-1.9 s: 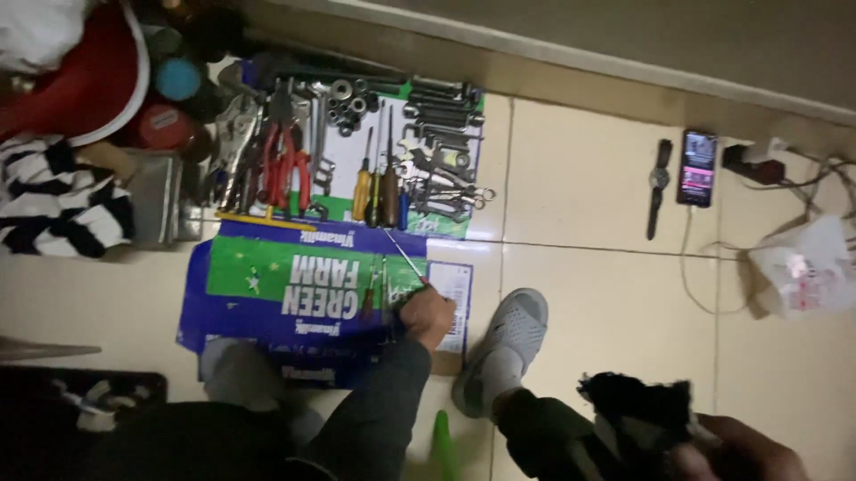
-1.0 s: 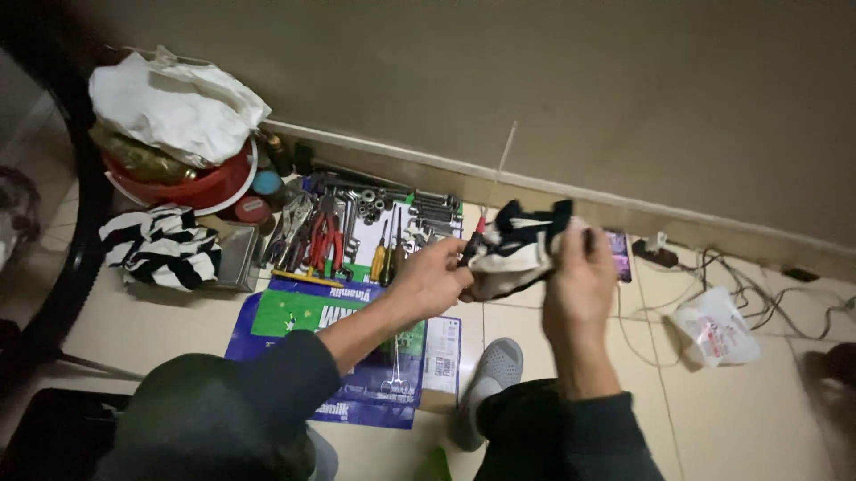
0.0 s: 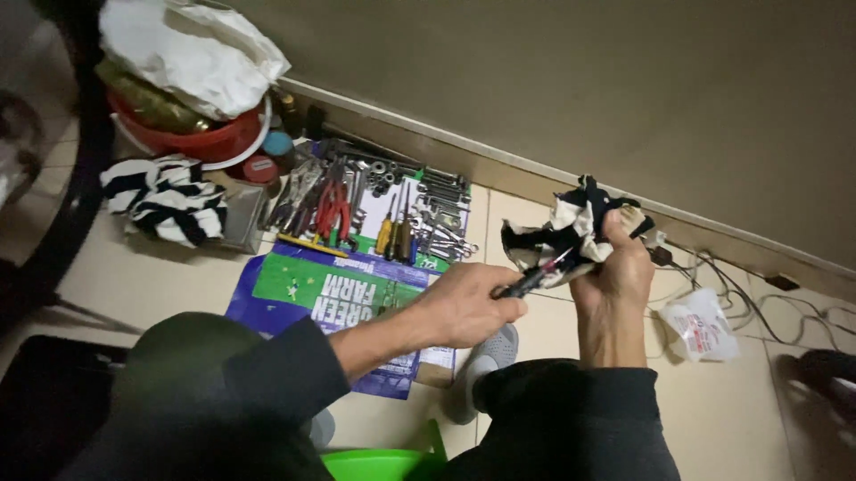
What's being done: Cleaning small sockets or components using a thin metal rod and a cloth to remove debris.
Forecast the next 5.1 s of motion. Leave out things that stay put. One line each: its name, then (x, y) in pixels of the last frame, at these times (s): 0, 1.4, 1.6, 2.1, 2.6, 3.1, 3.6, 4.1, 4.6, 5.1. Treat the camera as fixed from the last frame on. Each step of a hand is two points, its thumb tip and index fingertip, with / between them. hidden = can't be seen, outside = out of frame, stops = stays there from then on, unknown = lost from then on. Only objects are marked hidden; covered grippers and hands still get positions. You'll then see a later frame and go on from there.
long screwdriver with black and red handle: (559, 259) (539, 263) (524, 245) (555, 266) (539, 227) (553, 263) (556, 214) (477, 198) (491, 214) (491, 219)
black and white striped cloth: (572, 234) (557, 231) (522, 235) (570, 229) (517, 230) (606, 224) (524, 238) (479, 269) (492, 293) (488, 298)
left hand: (522, 315)/(517, 309) (503, 305)/(494, 292) (485, 295)/(483, 262) (514, 288)/(524, 302) (483, 276)/(496, 245) (502, 309)/(499, 293) (509, 294)/(505, 255) (503, 203)/(494, 199) (506, 191)/(502, 213) (506, 203)/(508, 223)
right hand: (617, 211)/(614, 210) (598, 215)/(595, 214) (553, 220)/(550, 217) (614, 210)/(613, 206) (539, 220)/(540, 214) (665, 215)/(650, 208) (531, 241)/(531, 229) (477, 284)/(475, 253) (509, 285)/(509, 255) (497, 286)/(504, 259)

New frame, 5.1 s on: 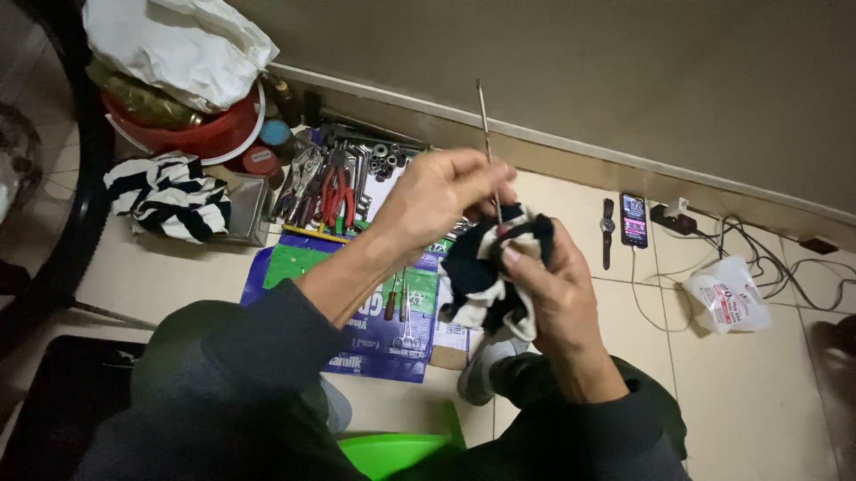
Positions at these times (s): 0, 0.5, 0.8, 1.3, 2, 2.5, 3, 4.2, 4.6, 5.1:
long screwdriver with black and red handle: (494, 187) (481, 161) (474, 161) (469, 162) (489, 166) (468, 158) (478, 182) (502, 171) (505, 162) (495, 168)
black and white striped cloth: (495, 270) (535, 246) (515, 248) (510, 242) (523, 262) (523, 256) (529, 257) (523, 263) (522, 259) (532, 249)
left hand: (508, 168)/(511, 190) (501, 158)/(496, 179) (507, 179)/(494, 180) (501, 190)/(487, 191) (517, 209)/(511, 209) (496, 174)/(491, 186) (489, 175)/(488, 198) (531, 202)/(526, 212) (531, 195)/(537, 197) (532, 209)/(527, 198)
right hand: (504, 257)/(511, 229) (570, 232)/(565, 211) (516, 250)/(526, 231) (510, 247)/(523, 222) (549, 232)/(550, 218) (545, 235)/(541, 219) (537, 242)/(548, 213) (548, 224)/(544, 219) (535, 228)/(531, 219) (515, 240)/(538, 227)

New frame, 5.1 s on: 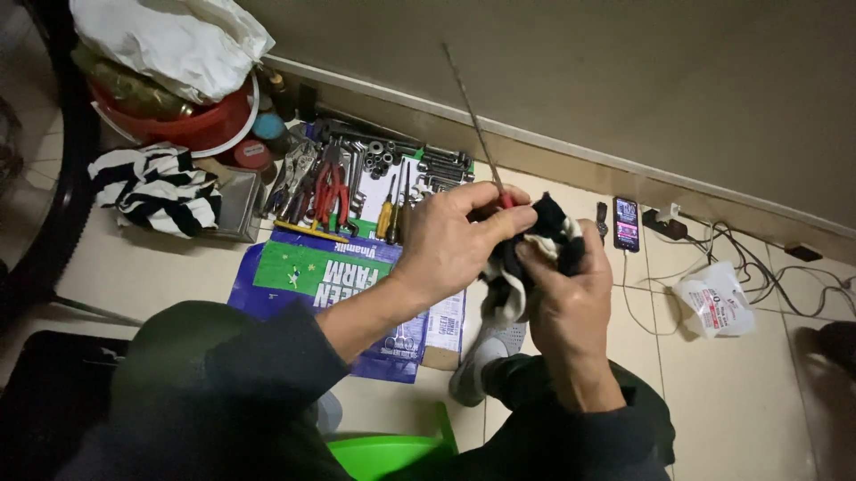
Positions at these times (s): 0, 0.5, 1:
long screwdriver with black and red handle: (495, 174) (509, 172) (530, 192)
black and white striped cloth: (531, 257) (529, 272) (569, 230)
left hand: (532, 217)/(527, 205) (537, 220)/(544, 194) (522, 213)/(532, 184)
right hand: (514, 248)/(537, 235) (534, 249)/(540, 231) (604, 215)/(591, 206)

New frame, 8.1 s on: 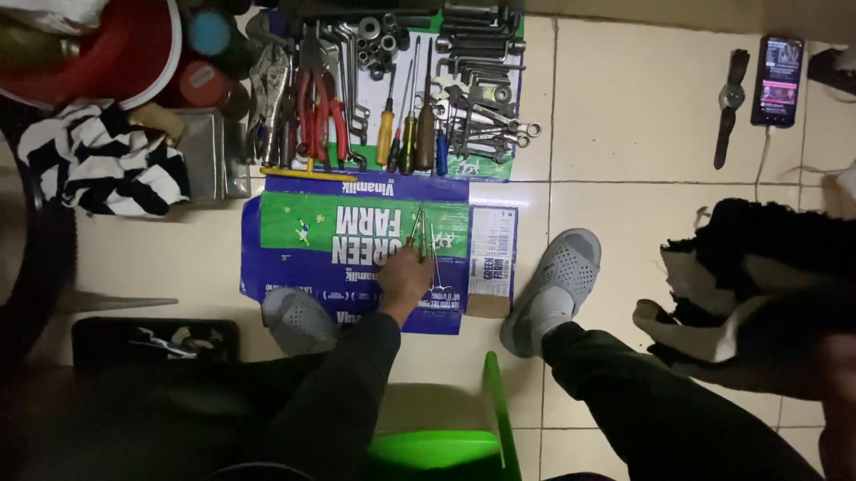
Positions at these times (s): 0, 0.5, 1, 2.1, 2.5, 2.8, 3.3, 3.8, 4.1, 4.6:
black and white striped cloth: hidden (808, 285) (797, 275) (740, 232) (831, 240) outside (728, 208) (854, 233) (773, 217) (721, 228)
small screwdriver with amber-brown handle: (411, 240) (415, 221) (588, 140) (716, 296) (736, 300) (741, 327) (704, 312) (725, 253) (725, 300) (665, 296)
left hand: (426, 258)/(420, 268) (413, 233)/(401, 237) (564, 229)/(526, 176) (665, 321)/(670, 328) (665, 330)/(666, 325) (663, 386)/(651, 344) (674, 346)/(675, 349) (674, 335)/(656, 278) (684, 373)/(660, 308) (665, 346)/(635, 290)

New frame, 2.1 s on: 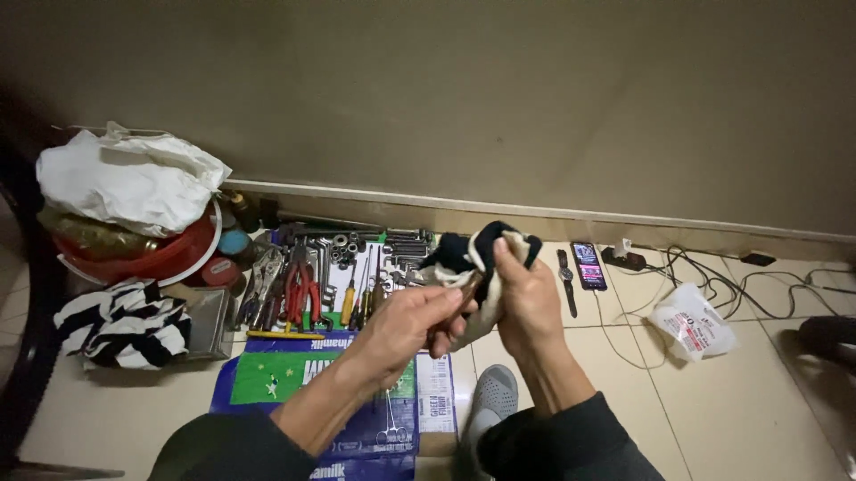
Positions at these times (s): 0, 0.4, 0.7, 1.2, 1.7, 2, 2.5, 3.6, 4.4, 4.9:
black and white striped cloth: (479, 271) (501, 267) (541, 257) (478, 269) (507, 265) (482, 263) (476, 273) (523, 264) (497, 263) (495, 266)
small screwdriver with amber-brown handle: (472, 285) (479, 285) (486, 296) (471, 291) (469, 271) (473, 283) (453, 282) (481, 280) stops
left hand: (458, 292)/(472, 310) (461, 299)/(470, 309) (470, 322)/(472, 323) (465, 302)/(476, 317) (462, 296)/(463, 295) (471, 310)/(464, 300) (460, 300)/(446, 285) (461, 300)/(466, 315) (477, 307)/(465, 294) (463, 289)/(467, 304)
right hand: (503, 240)/(492, 243) (524, 239)/(520, 235) (597, 234)/(583, 226) (498, 253)/(489, 251) (558, 237)/(515, 227) (503, 238)/(495, 236) (492, 263)/(476, 254) (564, 230)/(543, 223) (510, 240)/(508, 234) (505, 239)/(505, 233)

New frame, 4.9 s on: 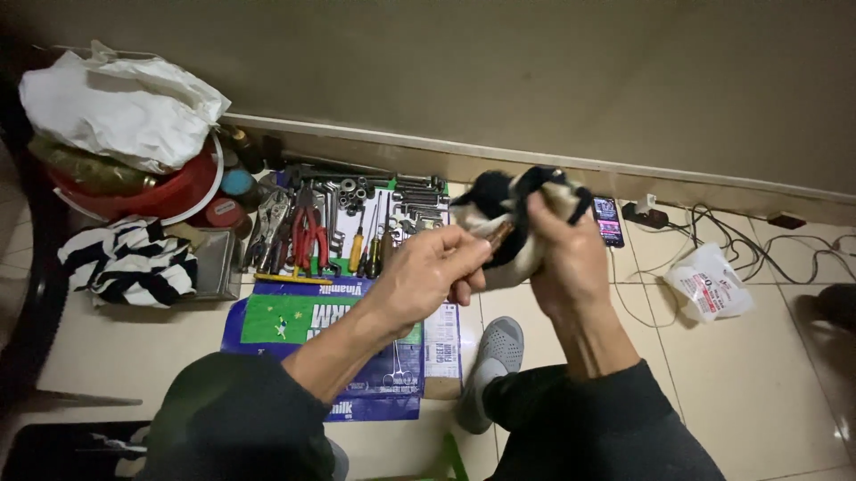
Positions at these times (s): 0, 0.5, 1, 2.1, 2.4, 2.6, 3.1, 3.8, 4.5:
black and white striped cloth: (519, 220) (521, 226) (501, 267) (543, 239) (528, 238) (529, 239) (512, 242) (540, 246) (522, 242)
small screwdriver with amber-brown handle: (499, 235) (494, 233) (432, 207) (495, 267) (488, 272) (488, 272) (475, 278) (489, 282) (475, 279)
left hand: (484, 244)/(485, 259) (493, 266)/(479, 246) (454, 213)/(452, 216) (495, 281)/(504, 261) (492, 283)/(501, 280) (492, 280)/(501, 278) (486, 278)/(488, 267) (490, 286)/(504, 286) (484, 276)/(494, 262)
right hand: (532, 191)/(533, 185) (538, 190)/(535, 187) (495, 228)/(496, 233) (537, 210)/(535, 199) (507, 226)/(513, 216) (491, 227)/(501, 208) (491, 249)/(500, 216) (516, 211)/(520, 204) (486, 254)/(511, 212)

